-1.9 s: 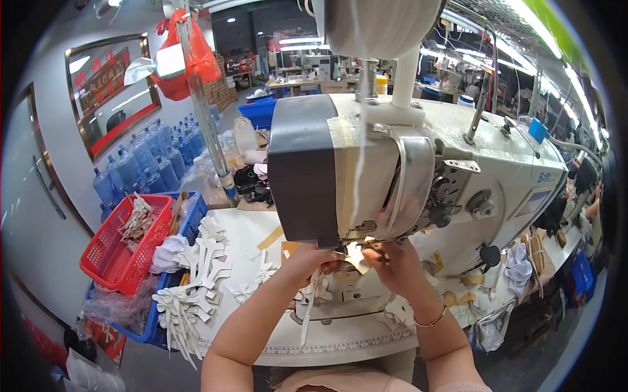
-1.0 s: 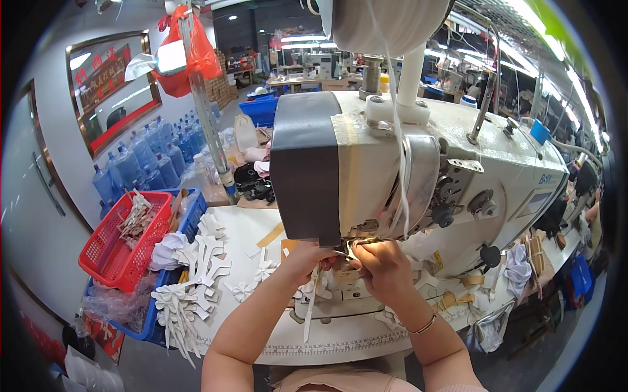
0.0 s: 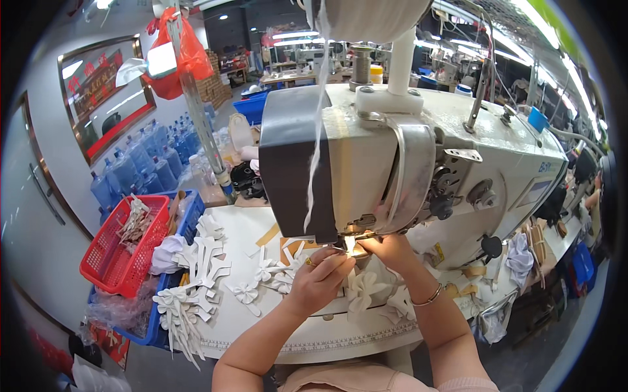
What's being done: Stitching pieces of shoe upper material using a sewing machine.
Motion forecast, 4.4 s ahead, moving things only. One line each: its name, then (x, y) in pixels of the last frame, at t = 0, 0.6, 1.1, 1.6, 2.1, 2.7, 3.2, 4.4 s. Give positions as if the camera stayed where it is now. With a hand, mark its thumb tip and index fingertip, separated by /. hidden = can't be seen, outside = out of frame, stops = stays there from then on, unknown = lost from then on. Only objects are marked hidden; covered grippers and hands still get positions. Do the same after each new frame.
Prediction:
white shoe strap with flower: (353, 260) (346, 259) (338, 255) (336, 258) (342, 256) (343, 255) (345, 253) (330, 267)
left hand: (344, 271)/(354, 261) (334, 232)/(336, 218) (338, 251)/(339, 242) (330, 240)/(328, 234) (336, 256)/(330, 252) (334, 257)/(331, 251) (329, 257)/(336, 254) (311, 275)/(318, 272)
right hand: (360, 239)/(361, 231) (363, 271)/(366, 258) (376, 252)/(361, 245) (375, 256)/(365, 244) (375, 267)/(360, 252) (375, 263)/(361, 252) (373, 263)/(359, 253) (387, 290)/(386, 269)

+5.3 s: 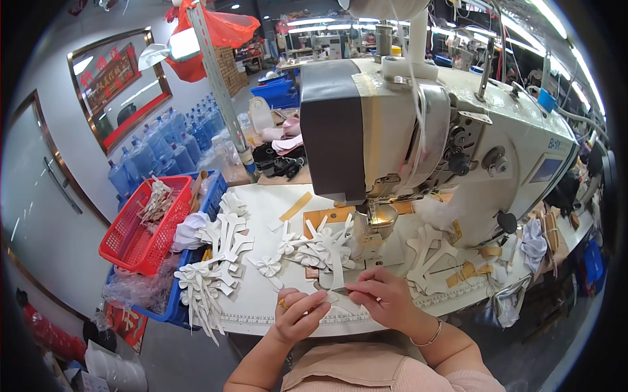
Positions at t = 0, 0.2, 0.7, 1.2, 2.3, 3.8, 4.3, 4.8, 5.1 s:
metal thread snips: (353, 292) (353, 293) (352, 296) (339, 289) (440, 276) (416, 279) (409, 278) (412, 266) (401, 227)
white shoe strap with flower: (334, 290) (335, 290) (318, 300) (316, 307) (220, 252) stops
white leather flower with tail: (268, 265) (268, 265) (268, 265) (268, 265) (268, 259) (346, 305) (349, 304) (349, 290) (338, 259)
white Y-shaped shoe strap: (424, 257) (424, 257) (424, 257) (424, 257) (421, 261) (415, 244) (406, 243) (398, 238) (376, 218)
left hand: (320, 302)/(328, 304) (319, 303)/(327, 305) (314, 291)/(316, 281) (320, 294)/(324, 288) (275, 270)/(271, 258) (379, 294)/(374, 291) (377, 292)/(369, 292) (375, 277)/(371, 279) (362, 221)/(365, 220)
right hand: (351, 299)/(349, 286) (354, 299)/(352, 287) (357, 303)/(359, 289) (345, 294)/(345, 284) (435, 275)/(437, 273) (399, 277)/(394, 274) (392, 278)/(386, 275) (392, 265)/(389, 261) (384, 216)/(387, 209)

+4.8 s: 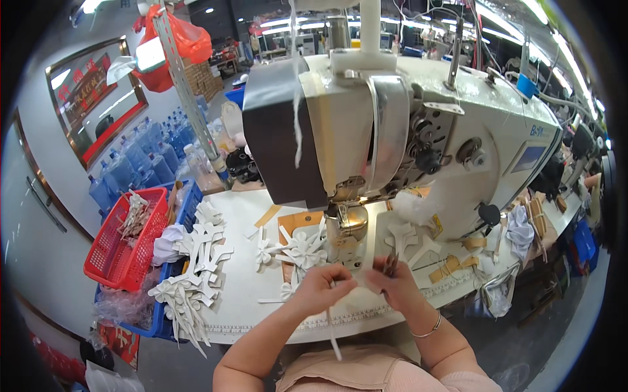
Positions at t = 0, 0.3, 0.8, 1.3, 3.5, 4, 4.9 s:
metal thread snips: (391, 266) (376, 227) (370, 238) hidden (366, 237) (372, 245) (373, 246)
white leather flower with tail: (329, 294) (315, 262) (313, 259) (313, 257) (321, 262) stops
white Y-shaped shoe strap: (371, 240) (346, 221) (351, 220) (344, 218) (311, 263) (324, 259) (348, 229)
left hand: (353, 280)/(349, 282) (334, 224)/(338, 222) (334, 222)/(333, 220) (336, 218)/(334, 215) (333, 225)/(334, 219) (333, 225)/(333, 221) (327, 227)/(326, 227)
right hand: (370, 266)/(367, 262) (357, 217)/(359, 210) (354, 235)/(358, 216) (353, 231)/(352, 218) (345, 224)/(351, 220) (370, 232)/(358, 220) (371, 236)/(359, 221)

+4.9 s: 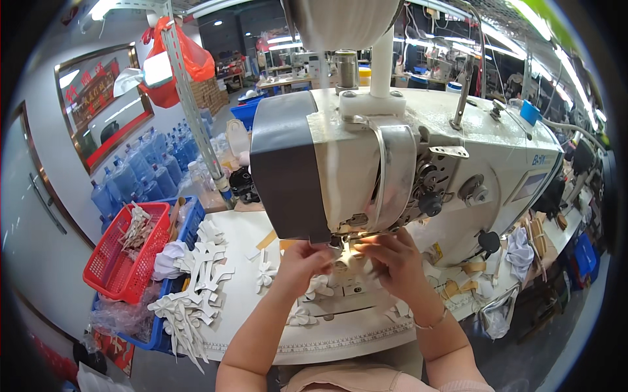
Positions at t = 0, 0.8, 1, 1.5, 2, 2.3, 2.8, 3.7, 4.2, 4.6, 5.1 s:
metal thread snips: (374, 273) (368, 265) (372, 250) (367, 273) (405, 252) (380, 276) (350, 324) (323, 325) (324, 324) (358, 305) (427, 291)
white leather flower with tail: (318, 286) (319, 288) (322, 284) (322, 281) (323, 281) (314, 300) (296, 332) (285, 368) (290, 366) (217, 351) (166, 311)
white Y-shaped shoe strap: (349, 259) (341, 257) (353, 253) (347, 248) (356, 249) (343, 265) (338, 282) (301, 325) (307, 322) (231, 303) (198, 271)
left hand: (329, 253)/(327, 254) (330, 256)/(328, 254) (326, 254)/(331, 249) (328, 255)/(335, 253) (330, 256)/(335, 255) (325, 282)/(328, 280) (309, 331)/(314, 332) (305, 333)/(311, 324) (310, 332)/(316, 323) (232, 320)/(232, 310) (207, 302)/(207, 294)
right hand: (372, 264)/(361, 250) (371, 254)/(357, 248) (372, 248)/(358, 239) (371, 259)/(357, 251) (391, 249)/(388, 237) (379, 282)/(377, 267) (354, 332)/(354, 320) (329, 332)/(328, 321) (330, 329)/(331, 319) (355, 309)/(353, 303) (415, 294)/(419, 289)

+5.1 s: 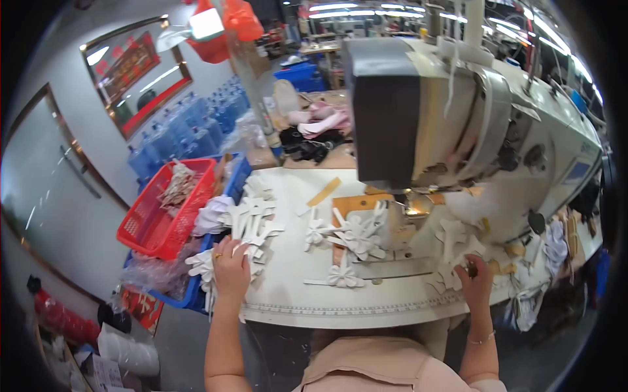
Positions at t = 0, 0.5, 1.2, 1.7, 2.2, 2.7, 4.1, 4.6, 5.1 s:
metal thread snips: (470, 268) (452, 267) (441, 281) (429, 294) (422, 289) (420, 294) (420, 234) stops
white leather flower with tail: (342, 276) (342, 301) (354, 310) (360, 307) (365, 307) (367, 304) (375, 241) stops
white Y-shaped shoe strap: (449, 243) (450, 245) (455, 254) (439, 255) (432, 253) (432, 266) (418, 207) (413, 204) (413, 204)
left hand: (250, 259)/(250, 250) (331, 291)/(327, 278) (358, 321)/(372, 306) (381, 298)/(379, 296) (391, 300)/(385, 296) (392, 300)/(387, 300) (393, 211)/(393, 207) (392, 205)/(393, 205) (392, 204)/(393, 203)
right hand: (459, 268)/(463, 264) (441, 272)/(457, 264) (445, 295)/(445, 283) (415, 287)/(406, 287) (405, 290)/(396, 289) (399, 301)/(398, 291) (408, 230)/(413, 206) (413, 218)/(412, 206) (414, 217)/(413, 207)

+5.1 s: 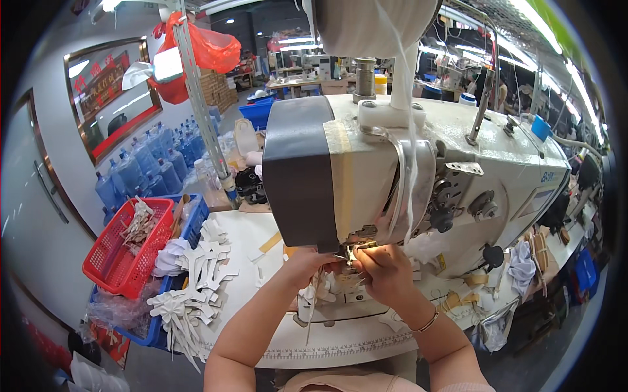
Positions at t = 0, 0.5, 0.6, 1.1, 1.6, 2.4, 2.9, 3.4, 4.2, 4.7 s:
metal thread snips: (364, 280) (374, 265) hidden hidden hidden (371, 274) (370, 266) (370, 269) (365, 287) hidden
white leather flower with tail: (318, 288) (318, 291) (341, 307) (364, 306) (363, 299) hidden hidden (314, 293) hidden hidden
white Y-shaped shoe strap: (352, 256) (350, 254) (354, 254) (354, 251) (353, 252) (321, 299) (330, 299) (326, 293) (348, 261) (351, 257)
left hand: (339, 250)/(341, 248) (336, 263)/(338, 260) (333, 274)/(338, 267) (346, 278)/(353, 273) (343, 274)/(351, 268) (337, 259)/(338, 255) (341, 259)/(337, 256) (335, 255)/(336, 247) (340, 264)/(333, 262) (331, 261)/(336, 260)
right hand: (361, 263)/(359, 253) (360, 263)/(360, 254) (366, 253)/(363, 243) (366, 247)/(366, 243) (385, 251)/(390, 252) (374, 263)/(365, 259) (372, 259)/(368, 253) (378, 260)/(369, 254) (374, 276)/(362, 261) (373, 270)/(363, 259)

